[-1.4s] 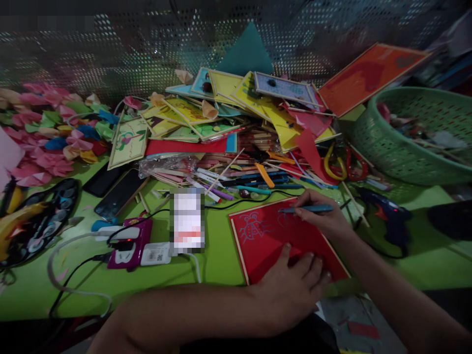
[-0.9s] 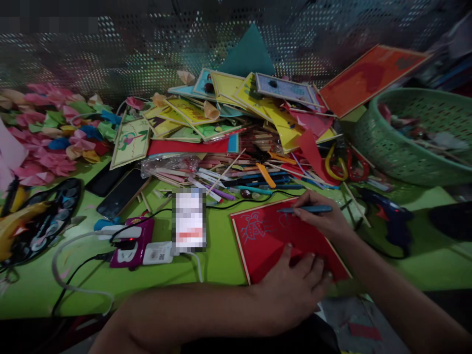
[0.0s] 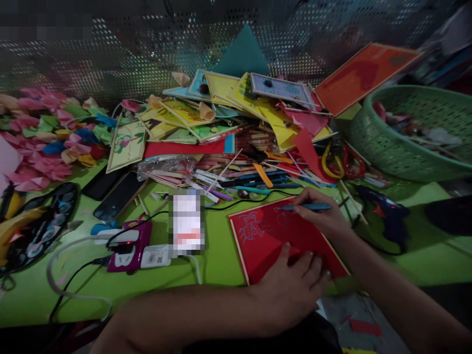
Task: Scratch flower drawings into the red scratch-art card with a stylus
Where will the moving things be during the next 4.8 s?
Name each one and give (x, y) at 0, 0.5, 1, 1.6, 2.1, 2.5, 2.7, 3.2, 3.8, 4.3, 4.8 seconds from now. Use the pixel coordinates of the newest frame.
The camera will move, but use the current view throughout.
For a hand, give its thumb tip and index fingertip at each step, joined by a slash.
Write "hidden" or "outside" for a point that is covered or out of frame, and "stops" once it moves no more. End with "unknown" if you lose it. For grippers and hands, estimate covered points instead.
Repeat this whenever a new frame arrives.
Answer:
blue stylus pen: (305, 206) (311, 205) (309, 205) (312, 205) (313, 206) (310, 205) (311, 206) (308, 208) (303, 209) (297, 213) (309, 206)
right hand: (293, 207)/(299, 209) (299, 203)/(305, 205) (297, 204)/(303, 207) (302, 204)/(306, 207) (301, 205)/(307, 207) (296, 204)/(304, 201) (296, 206)/(304, 204) (296, 208)/(301, 208) (291, 210)/(297, 209) (286, 215)/(290, 214) (296, 206)/(304, 206)

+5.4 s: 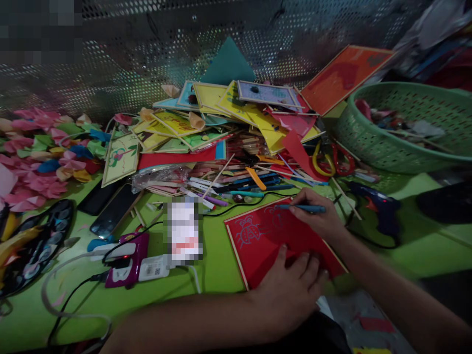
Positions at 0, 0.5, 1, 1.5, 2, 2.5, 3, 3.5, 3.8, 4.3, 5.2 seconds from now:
blue stylus pen: (301, 207) (309, 206) (307, 207) (305, 207) (307, 205) (299, 210) (296, 212) (306, 206) (325, 198) (311, 213) (307, 215)
right hand: (290, 208)/(295, 208) (299, 205)/(304, 207) (296, 206)/(302, 207) (295, 207)/(299, 208) (297, 204)/(302, 206) (286, 211)/(294, 211) (286, 212)/(291, 212) (292, 205)/(299, 205) (310, 198)/(312, 193) (298, 212)/(304, 213) (296, 214)/(301, 215)

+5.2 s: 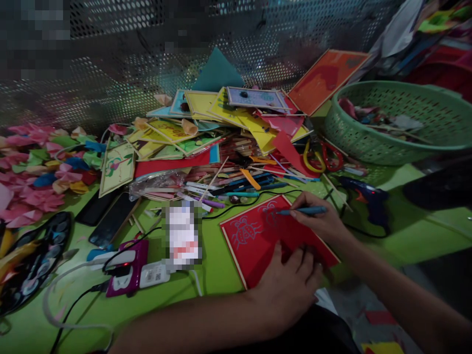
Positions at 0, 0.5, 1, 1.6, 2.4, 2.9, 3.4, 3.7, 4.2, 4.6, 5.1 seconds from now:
right hand: (291, 211)/(295, 212) (292, 212)/(297, 213) (293, 211)/(300, 213) (292, 213)/(298, 214) (292, 215)/(301, 216) (285, 216)/(293, 216) (283, 218)/(291, 217) stops

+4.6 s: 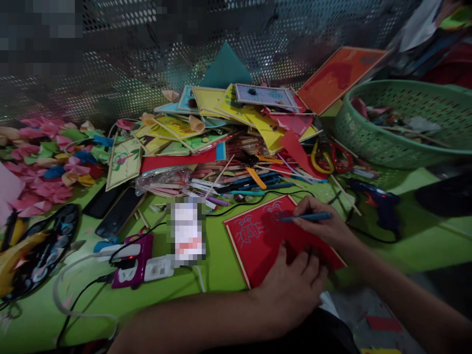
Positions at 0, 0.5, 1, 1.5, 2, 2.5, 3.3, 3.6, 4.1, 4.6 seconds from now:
right hand: (291, 219)/(300, 219) (290, 221)/(299, 220) (297, 213)/(303, 213) (291, 222)/(300, 220) (292, 218)/(302, 218) (292, 216)/(301, 217) (291, 218)/(299, 220) (293, 219)/(301, 220) (297, 211)/(305, 212) (296, 214)/(303, 214)

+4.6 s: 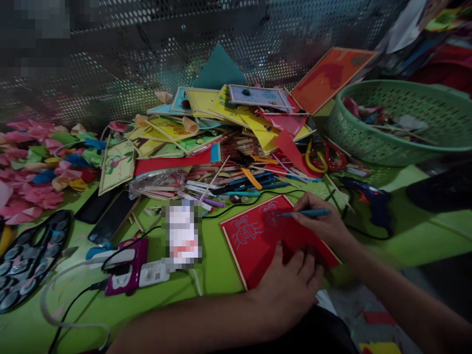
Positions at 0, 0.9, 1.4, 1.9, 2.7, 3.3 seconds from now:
blue stylus pen: (303, 213) (307, 210) (271, 235) (268, 235) stops
right hand: (291, 214)/(298, 214) (295, 207)/(301, 207) (261, 235)/(269, 234) (257, 236)/(263, 235) stops

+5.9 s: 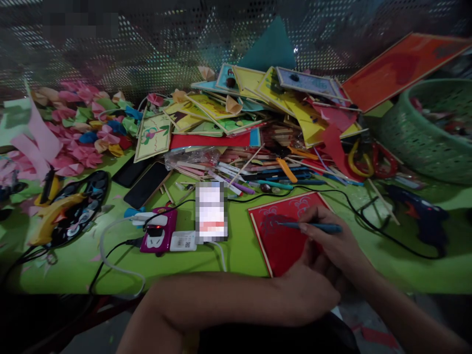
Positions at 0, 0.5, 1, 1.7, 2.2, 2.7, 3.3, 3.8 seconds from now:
blue stylus pen: (310, 226) (308, 227) (317, 220) (331, 212) (329, 211) (325, 210) (325, 213) (332, 211)
left hand: (330, 282)/(345, 271) (334, 281)/(346, 269) (341, 287)/(348, 268) (351, 303)/(350, 268) (349, 300)/(348, 269) (350, 297)/(349, 271) stops

